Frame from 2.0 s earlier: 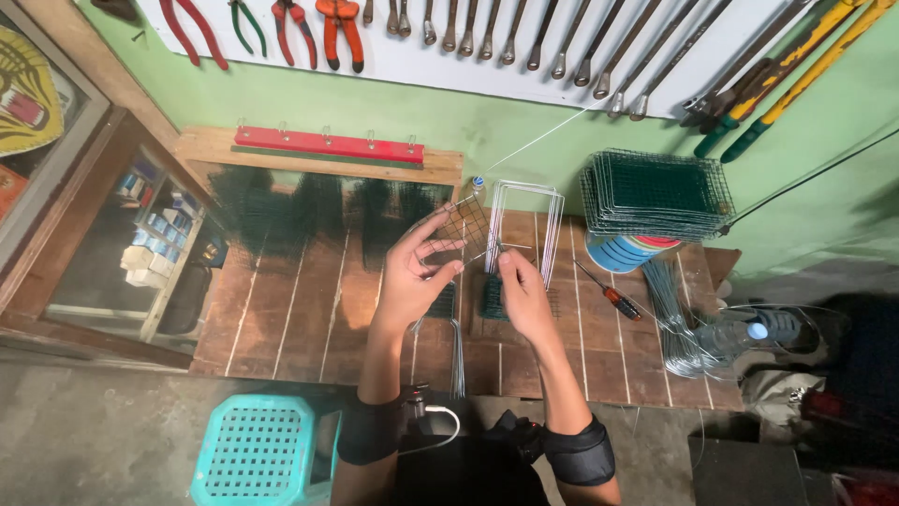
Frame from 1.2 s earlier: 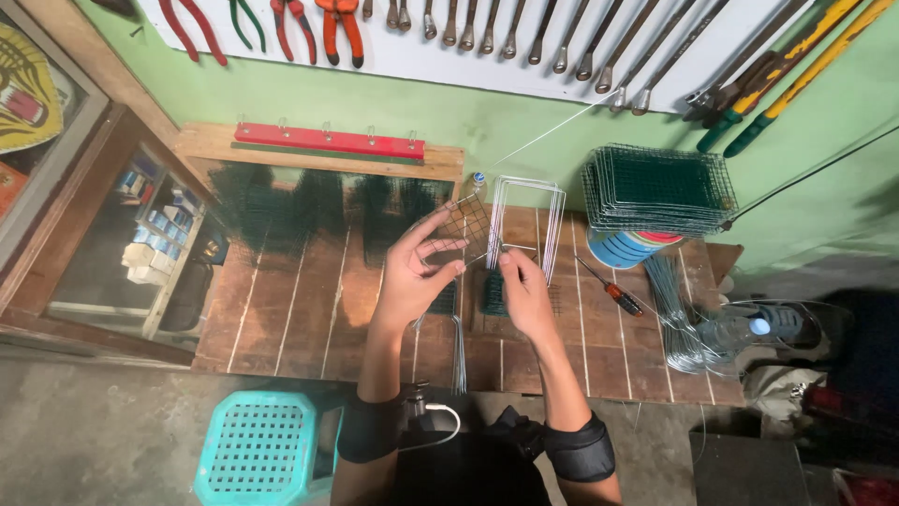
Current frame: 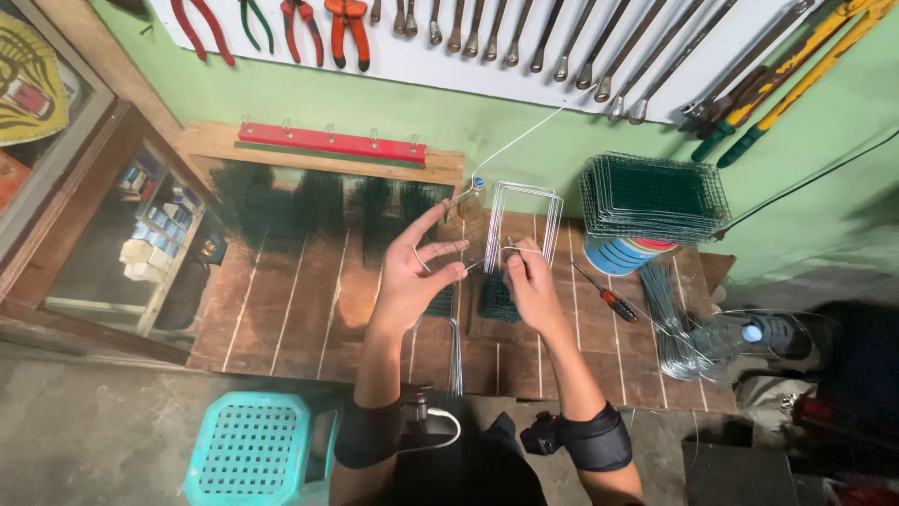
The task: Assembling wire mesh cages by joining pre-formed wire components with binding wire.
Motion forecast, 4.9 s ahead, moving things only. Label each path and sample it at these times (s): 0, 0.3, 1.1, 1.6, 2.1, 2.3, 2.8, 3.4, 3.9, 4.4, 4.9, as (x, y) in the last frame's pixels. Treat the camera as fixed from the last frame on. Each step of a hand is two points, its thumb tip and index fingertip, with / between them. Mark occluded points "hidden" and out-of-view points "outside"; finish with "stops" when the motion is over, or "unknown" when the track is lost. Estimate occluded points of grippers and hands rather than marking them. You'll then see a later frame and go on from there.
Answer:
small wire mesh panel with bent wire frame: (464, 233) (471, 235) (479, 239) (476, 238) (478, 244) (477, 244) (480, 243) (478, 240) (478, 248) (481, 267) (496, 270)
red-handled needle-nose pliers: (517, 257) (508, 285) (514, 284) (515, 283) (514, 282) (513, 281) (517, 280) (522, 281) (534, 273) (537, 269) (549, 248)
left hand: (463, 273)/(446, 208) (467, 266)/(459, 211) (478, 269)/(475, 216) (479, 277)/(461, 213) (482, 280)/(464, 216) (484, 277)/(465, 214) (490, 280)/(472, 217) (489, 276)/(470, 215) (484, 272)/(468, 220) (463, 253)/(461, 230) (476, 268)/(469, 237)
right hand: (510, 255)/(510, 267) (521, 253)/(499, 274) (529, 249)/(508, 275) (529, 260)/(510, 279) (541, 261)/(506, 271) (543, 260)/(508, 271) (549, 267)/(514, 275) (550, 266)/(515, 262) (526, 258)/(522, 263) (516, 260)/(517, 268) (525, 232)/(523, 238)

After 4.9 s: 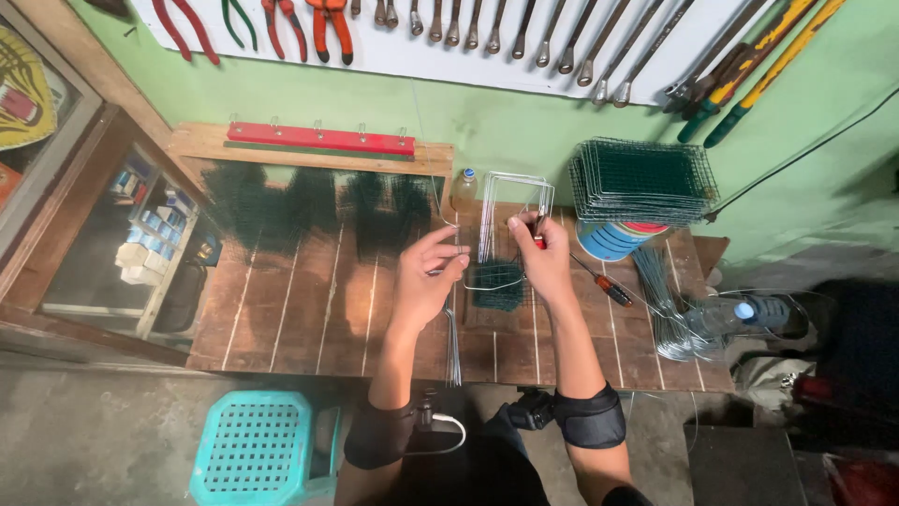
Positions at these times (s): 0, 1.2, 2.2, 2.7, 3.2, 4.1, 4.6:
small wire mesh panel with bent wire frame: (486, 261) (485, 236) (488, 230) (485, 223) (488, 223) (496, 233) (506, 236)
red-handled needle-nose pliers: (538, 238) (528, 250) (533, 259) (536, 274) (533, 264) (551, 255) (548, 266)
left hand: (465, 260)/(457, 230) (463, 249)/(467, 257) (472, 252)/(456, 224) (470, 248)/(452, 220) (473, 251)/(458, 219) (475, 254)/(467, 227) (476, 250)/(461, 237)
right hand: (513, 222)/(512, 229) (504, 242)/(515, 208) (507, 253)/(526, 210) (521, 271)/(512, 246) (524, 270)/(512, 251) (534, 249)/(534, 226) (544, 253)/(535, 243)

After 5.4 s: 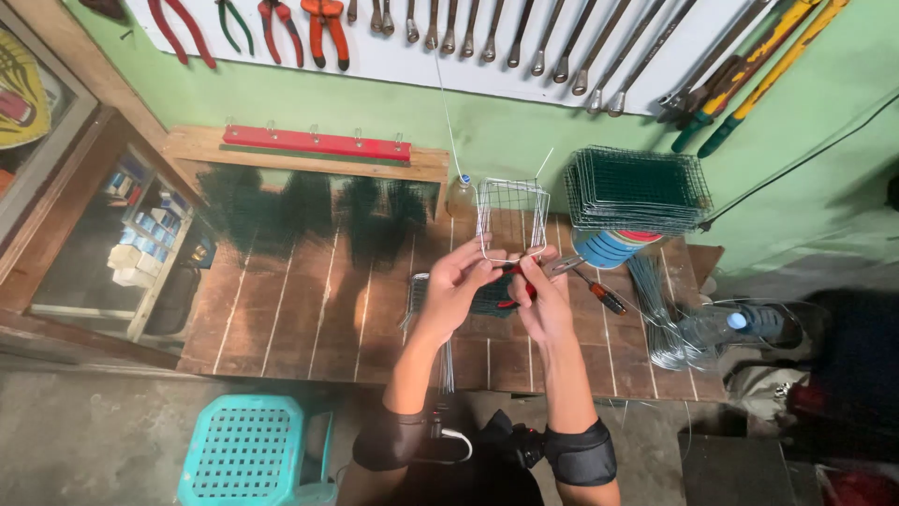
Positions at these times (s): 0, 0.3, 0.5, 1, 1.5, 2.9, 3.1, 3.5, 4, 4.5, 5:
small wire mesh panel with bent wire frame: (507, 222) (504, 219) (498, 220) (483, 223) (476, 225) (465, 247) (466, 252) (489, 239) (474, 247) (485, 245) (486, 243)
red-handled needle-nose pliers: (542, 274) (528, 275) (525, 272) (519, 272) (509, 273) (515, 266) (518, 266) (528, 268) (519, 275) (523, 269) (525, 262)
left hand: (488, 263)/(491, 237) (476, 260)/(486, 249) (473, 260)/(478, 256) (468, 258)/(470, 256) (459, 265)/(460, 258) (435, 246)/(429, 225) (445, 252)/(437, 236) (440, 244)/(441, 230) (438, 249)/(438, 231) (444, 251)/(445, 232) (456, 258)/(452, 242)
right hand: (528, 262)/(533, 255) (511, 268)/(518, 263) (505, 270)/(518, 261) (498, 273)/(513, 260) (490, 277)/(505, 261) (488, 271)/(491, 243) (493, 268)/(500, 242) (498, 264)/(508, 244) (507, 265)/(505, 237) (512, 252)/(508, 234) (517, 241)/(512, 222)

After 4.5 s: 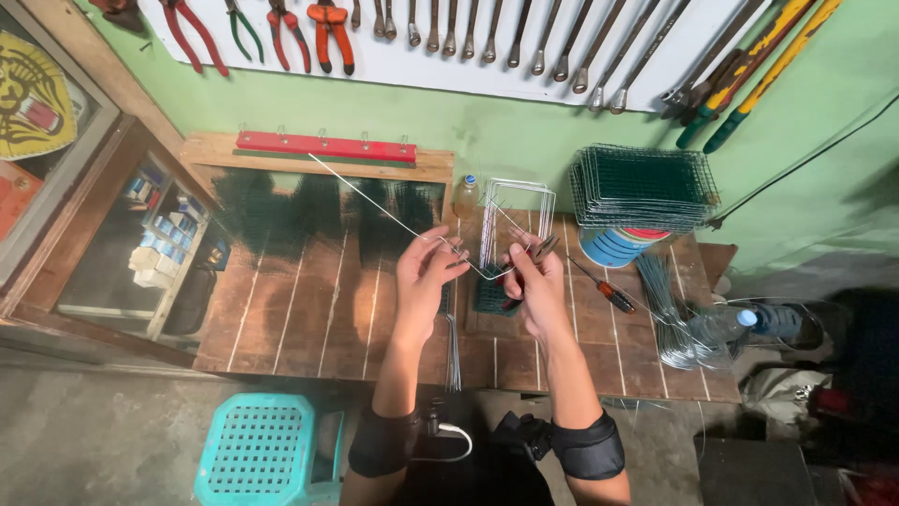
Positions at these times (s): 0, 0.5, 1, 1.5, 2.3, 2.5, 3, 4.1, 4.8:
small wire mesh panel with bent wire frame: (489, 242) (489, 240) (484, 239) (478, 238) (474, 235) (473, 234) (472, 235) (472, 234) (442, 240)
red-handled needle-nose pliers: (527, 266) (528, 259) (526, 252) (521, 248) (522, 241) (521, 240) (519, 240) (520, 243) (499, 262)
left hand: (448, 247)/(449, 229) (459, 254)/(456, 239) (457, 252)/(454, 236) (459, 260)/(457, 263) (457, 257)/(452, 241) (458, 259)/(450, 239) (456, 257)/(449, 241) (458, 258)/(451, 242) (441, 252)/(431, 235)
right hand: (515, 248)/(512, 231) (520, 238)/(515, 219) (508, 234)/(505, 218) (501, 233)/(499, 213) (490, 240)/(497, 207) (489, 240)/(497, 207) (489, 238)/(493, 208) (502, 229)/(499, 207) (488, 268)/(470, 248)

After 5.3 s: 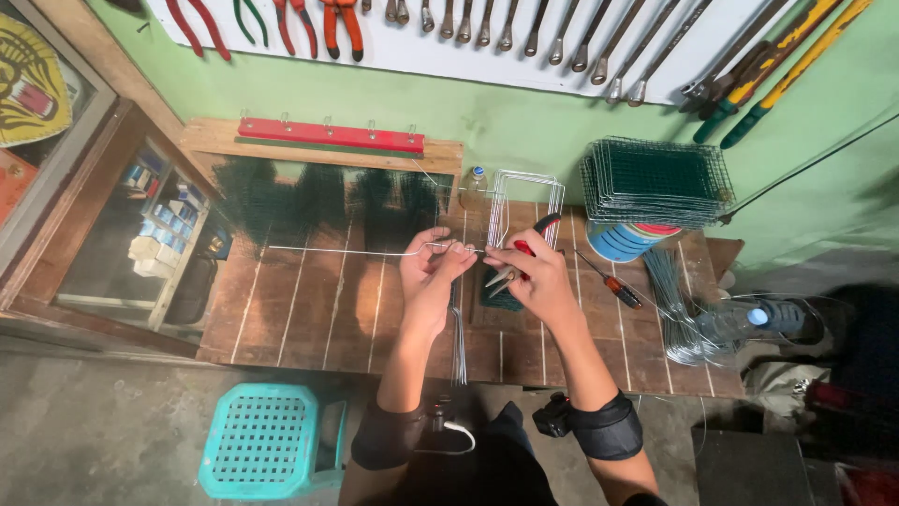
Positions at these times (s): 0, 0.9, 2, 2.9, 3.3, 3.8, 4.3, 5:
small wire mesh panel with bent wire frame: (458, 236) (451, 228) (464, 221) (504, 215) (517, 212) (520, 212) (525, 217) (532, 220)
red-handled needle-nose pliers: (520, 257) (518, 244) (532, 246) (558, 254) (570, 251) (568, 257) (569, 250) (585, 240)
left hand: (459, 247)/(450, 231) (455, 241)/(444, 229) (480, 245)/(456, 210) (508, 249)/(501, 246) (520, 246)/(508, 228) (532, 246)/(519, 226) (530, 246)/(520, 231) (542, 246)/(532, 229)
right hand: (507, 265)/(490, 247) (496, 246)/(487, 238) (520, 259)/(505, 237) (529, 257)/(532, 244) (534, 250)/(557, 228) (542, 250)/(549, 247) (548, 244)/(554, 244) (549, 255)/(566, 234)

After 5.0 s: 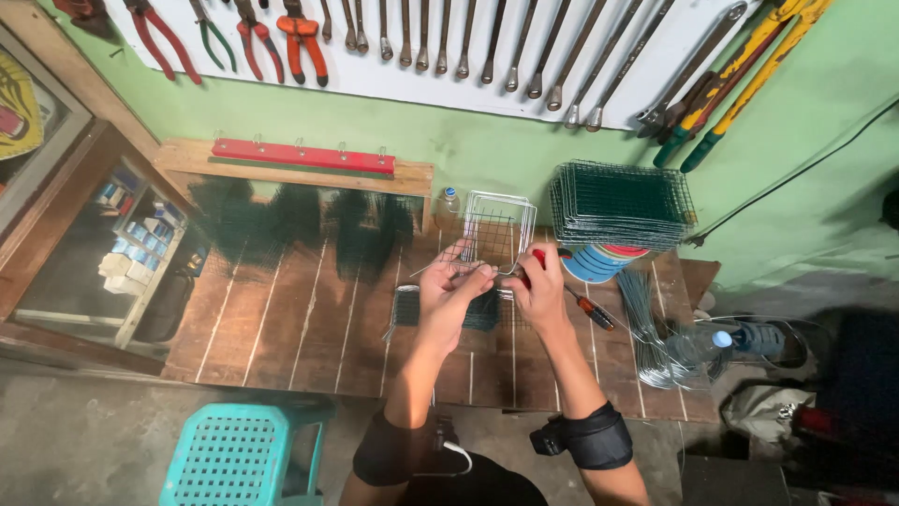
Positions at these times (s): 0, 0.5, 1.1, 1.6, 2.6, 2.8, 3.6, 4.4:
small wire mesh panel with bent wire frame: (482, 243) (478, 242) (462, 239) (469, 237) (482, 241) (485, 243) (492, 242) (490, 283)
red-handled needle-nose pliers: (535, 263) (529, 257) (514, 260) (507, 270) (532, 253) (537, 246) (536, 259) (540, 250)
left hand: (487, 269)/(482, 251) (485, 271)/(467, 242) (480, 267)/(465, 239) (479, 271)/(462, 242) (477, 262)/(459, 232) (482, 265)/(468, 236) (495, 267)/(480, 240) (467, 294)/(480, 261)
right hand: (499, 278)/(517, 257) (496, 277)/(516, 258) (486, 264)/(503, 264) (492, 264)/(495, 269) (489, 277)/(510, 250) (498, 281)/(518, 256) (498, 274)/(524, 264) (527, 243)/(516, 230)

